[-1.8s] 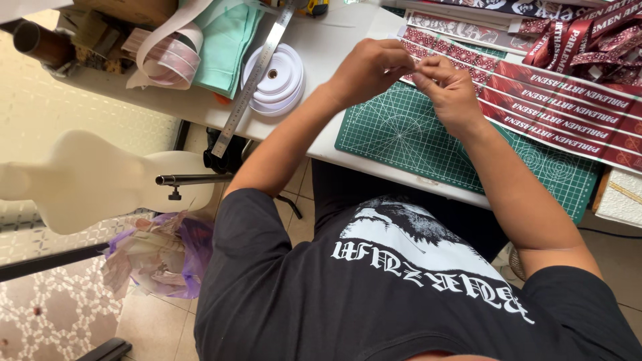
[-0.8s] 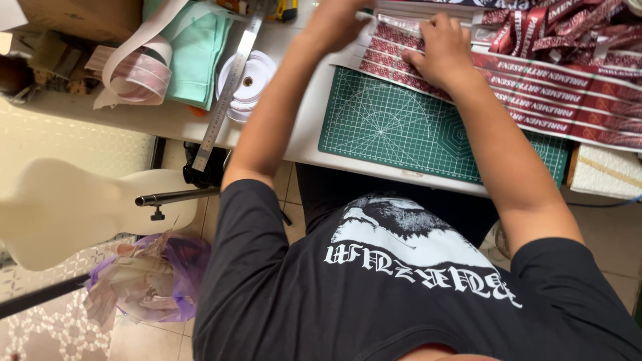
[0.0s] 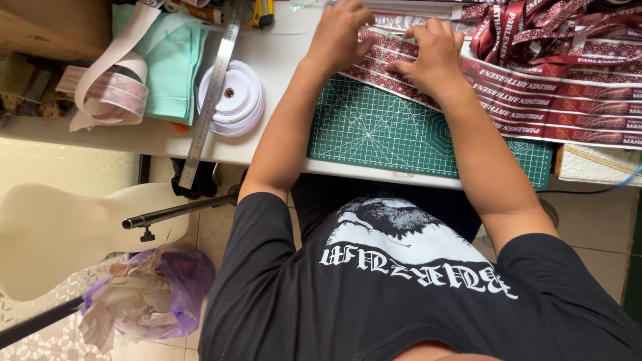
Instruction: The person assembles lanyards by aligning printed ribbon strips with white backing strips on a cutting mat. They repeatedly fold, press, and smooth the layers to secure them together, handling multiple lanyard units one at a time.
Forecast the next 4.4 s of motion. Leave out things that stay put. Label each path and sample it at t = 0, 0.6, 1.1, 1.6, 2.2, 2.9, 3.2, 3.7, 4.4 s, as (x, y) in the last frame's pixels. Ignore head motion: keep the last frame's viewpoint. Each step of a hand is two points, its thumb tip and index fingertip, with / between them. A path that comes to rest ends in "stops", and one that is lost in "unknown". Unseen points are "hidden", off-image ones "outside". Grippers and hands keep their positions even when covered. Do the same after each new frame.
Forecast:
sheet of maroon printed lanyard strips on white backing: (512, 98) (510, 96) (513, 97) (513, 100) (517, 103) (507, 94) (495, 94) (494, 94) (489, 89)
left hand: (374, 40)/(369, 26) (373, 55)/(362, 58) (384, 52)/(383, 51) (381, 46)/(381, 49) (376, 51)/(377, 47) (361, 46)/(364, 38) (358, 59)/(359, 50) (367, 64)/(371, 55) (370, 45)/(369, 42)
right hand: (389, 68)/(408, 41) (388, 63)/(394, 59) (394, 53)/(396, 55) (396, 49)/(396, 49) (394, 56)/(394, 53) (386, 58)/(390, 44) (377, 74)/(382, 56) (377, 75)/(383, 52) (370, 83)/(376, 48)

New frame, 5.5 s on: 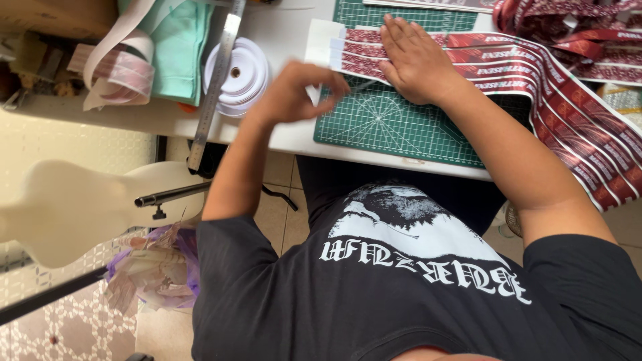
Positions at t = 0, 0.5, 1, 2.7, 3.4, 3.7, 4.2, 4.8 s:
sheet of maroon printed lanyard strips on white backing: (492, 63) (497, 62) (497, 62) (533, 99) (523, 69) (504, 76) (512, 68) (520, 60)
right hand: (383, 65)/(385, 27) (382, 63)/(385, 25) (379, 64)/(383, 27) outside (550, 98)/(579, 74) (442, 81)/(458, 48) (394, 50)/(400, 37) (401, 41)/(405, 40)

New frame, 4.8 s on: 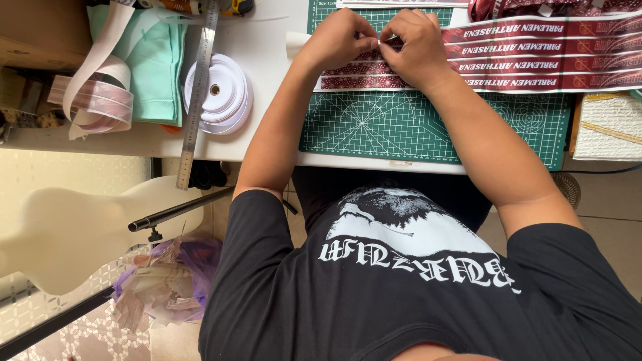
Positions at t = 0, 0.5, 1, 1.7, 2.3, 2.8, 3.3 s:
left hand: (376, 43)/(374, 37) (369, 44)/(365, 37) (371, 45)/(371, 39) (367, 41)/(366, 40) (367, 31)/(372, 25) (359, 101)/(367, 91) (367, 103)/(368, 99)
right hand: (384, 45)/(388, 45) (383, 43)/(390, 49) (385, 42)/(391, 49) (383, 43)/(389, 44) (381, 57)/(383, 24) (378, 57)/(379, 22) (375, 62)/(374, 35)

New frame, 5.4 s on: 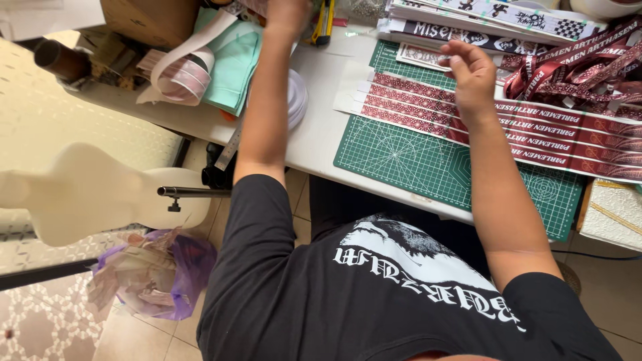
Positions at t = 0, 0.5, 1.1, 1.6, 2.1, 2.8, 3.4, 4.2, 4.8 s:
right hand: (453, 58)/(447, 45) (448, 79)/(452, 68) (440, 103)/(448, 92) (447, 101)/(452, 96) (446, 103)/(451, 95) (431, 116)/(445, 88) (436, 115)/(446, 88) (437, 114)/(449, 85) (445, 68)/(433, 61)

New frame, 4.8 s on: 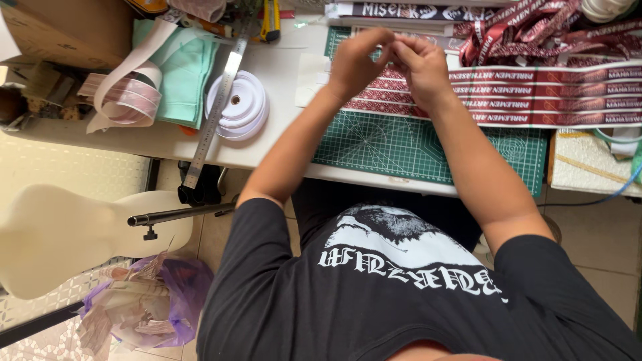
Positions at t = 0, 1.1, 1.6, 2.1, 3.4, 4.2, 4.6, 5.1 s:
sheet of maroon printed lanyard strips on white backing: (488, 96) (488, 96) (488, 96) (483, 89) (473, 85) (472, 81) stops
left hand: (393, 46)/(394, 42) (365, 51)/(369, 50) unknown
right hand: (400, 45)/(388, 41) (390, 63)/(386, 59) (438, 36)/(438, 32) (427, 73)/(433, 64) (394, 87)/(396, 58) (392, 84)/(398, 52) (416, 58)/(410, 45) (415, 57)/(409, 55)

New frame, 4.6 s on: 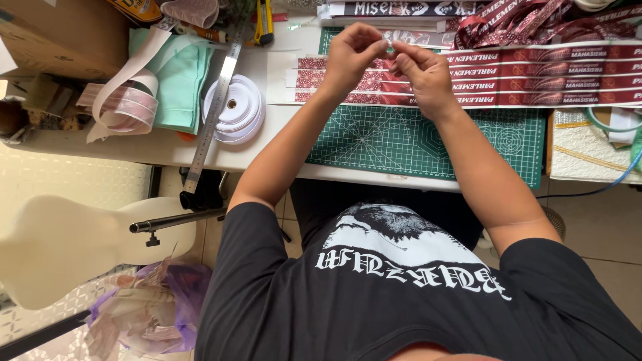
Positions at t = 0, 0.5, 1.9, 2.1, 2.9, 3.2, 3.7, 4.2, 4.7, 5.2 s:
sheet of maroon printed lanyard strips on white backing: (461, 79) (461, 79) (461, 79) (461, 79) (461, 79) (445, 75) (441, 80) (445, 83) (447, 83) (441, 81)
left hand: (383, 44)/(380, 41) (388, 56)/(394, 45) (394, 63)/(391, 58) (382, 51)/(382, 43) (323, 22)/(326, 23) (408, 90)/(399, 47) (367, 94)/(356, 53) (382, 61)/(382, 60) (370, 92)/(374, 86) (370, 128)/(376, 120)
right hand: (400, 56)/(393, 43) (400, 55)/(394, 54) (403, 53)/(400, 47) (399, 53)/(389, 43) (440, 37)/(438, 23) (439, 43)/(435, 32) (381, 87)/(394, 53) (383, 90)/(394, 56) (387, 87)/(389, 57) (386, 86)/(388, 55)

